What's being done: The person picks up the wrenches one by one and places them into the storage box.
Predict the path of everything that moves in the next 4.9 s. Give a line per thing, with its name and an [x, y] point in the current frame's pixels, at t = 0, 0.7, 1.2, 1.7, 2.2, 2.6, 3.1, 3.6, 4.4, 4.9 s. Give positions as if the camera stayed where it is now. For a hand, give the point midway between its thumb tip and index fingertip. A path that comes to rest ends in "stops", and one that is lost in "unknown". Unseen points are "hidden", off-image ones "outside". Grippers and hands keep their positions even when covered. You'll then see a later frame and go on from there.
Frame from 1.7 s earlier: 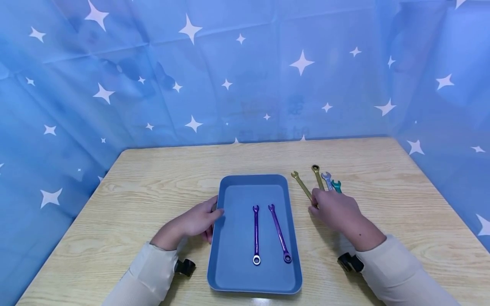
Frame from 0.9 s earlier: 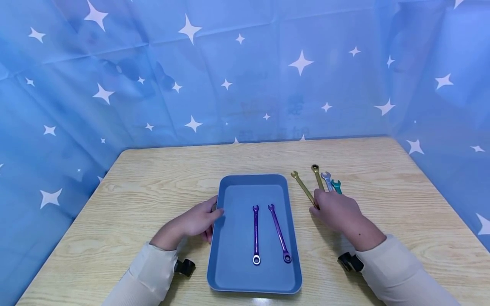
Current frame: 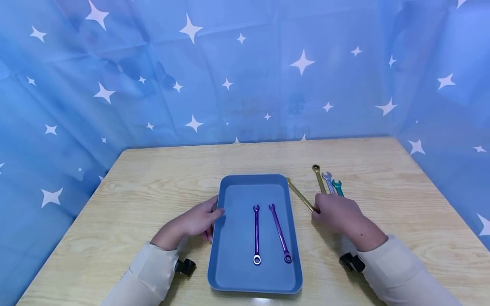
large gold ratchet wrench: [309, 205] [307, 208] [308, 206] [308, 207] [307, 207] [304, 205] [300, 203] [296, 201] [291, 212] [291, 213]
right hand: [324, 215] [323, 221] [322, 219] [322, 220] [320, 221] [318, 218] [316, 215] [313, 215] [307, 224] [306, 225]

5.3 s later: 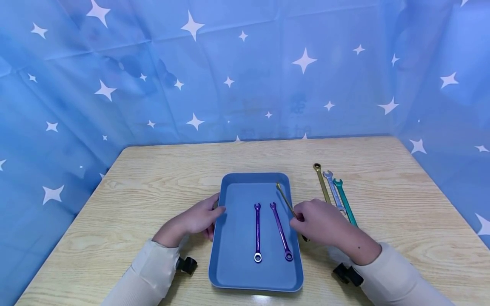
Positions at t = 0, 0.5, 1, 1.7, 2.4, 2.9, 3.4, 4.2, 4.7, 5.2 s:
large gold ratchet wrench: [292, 212] [290, 210] [285, 213] [281, 218] [280, 224] stops
right hand: [306, 224] [304, 221] [300, 223] [294, 229] [293, 238] [291, 239] [316, 206] [351, 208] stops

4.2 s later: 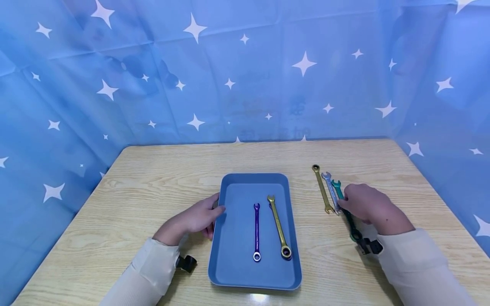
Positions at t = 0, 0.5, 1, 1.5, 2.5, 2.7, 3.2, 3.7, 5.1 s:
green ratchet wrench: [345, 209] [342, 210] [344, 211] [347, 210] [321, 195] [321, 196] [315, 192] [307, 193] [289, 207]
right hand: [349, 209] [348, 212] [347, 210] [350, 208] [329, 195] [328, 197] [322, 194] [313, 195] [294, 210]

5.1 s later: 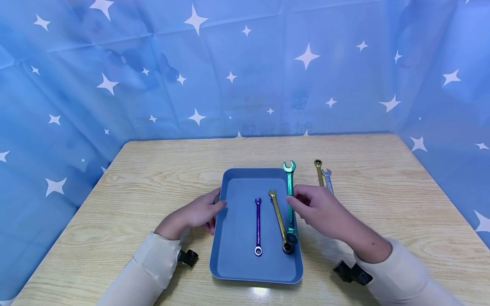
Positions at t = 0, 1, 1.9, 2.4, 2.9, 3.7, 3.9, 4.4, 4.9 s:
green ratchet wrench: [291, 202] [280, 214] [273, 226] [273, 230] [275, 232] [274, 236] [275, 236] [279, 237] [279, 237]
right hand: [296, 206] [291, 217] [284, 227] [282, 231] [283, 232] [281, 236] [282, 235] [286, 234] [286, 233]

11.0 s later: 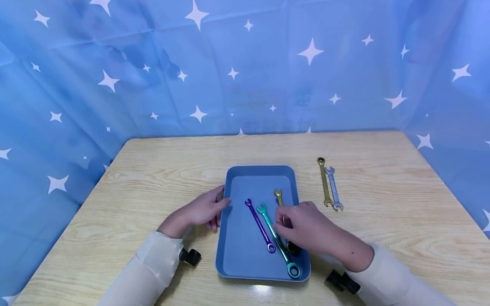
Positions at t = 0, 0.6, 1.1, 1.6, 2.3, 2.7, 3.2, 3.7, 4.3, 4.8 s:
right hand: [284, 229] [296, 209] [305, 201] [316, 193] [332, 187] [340, 190] [344, 195] [344, 201] stops

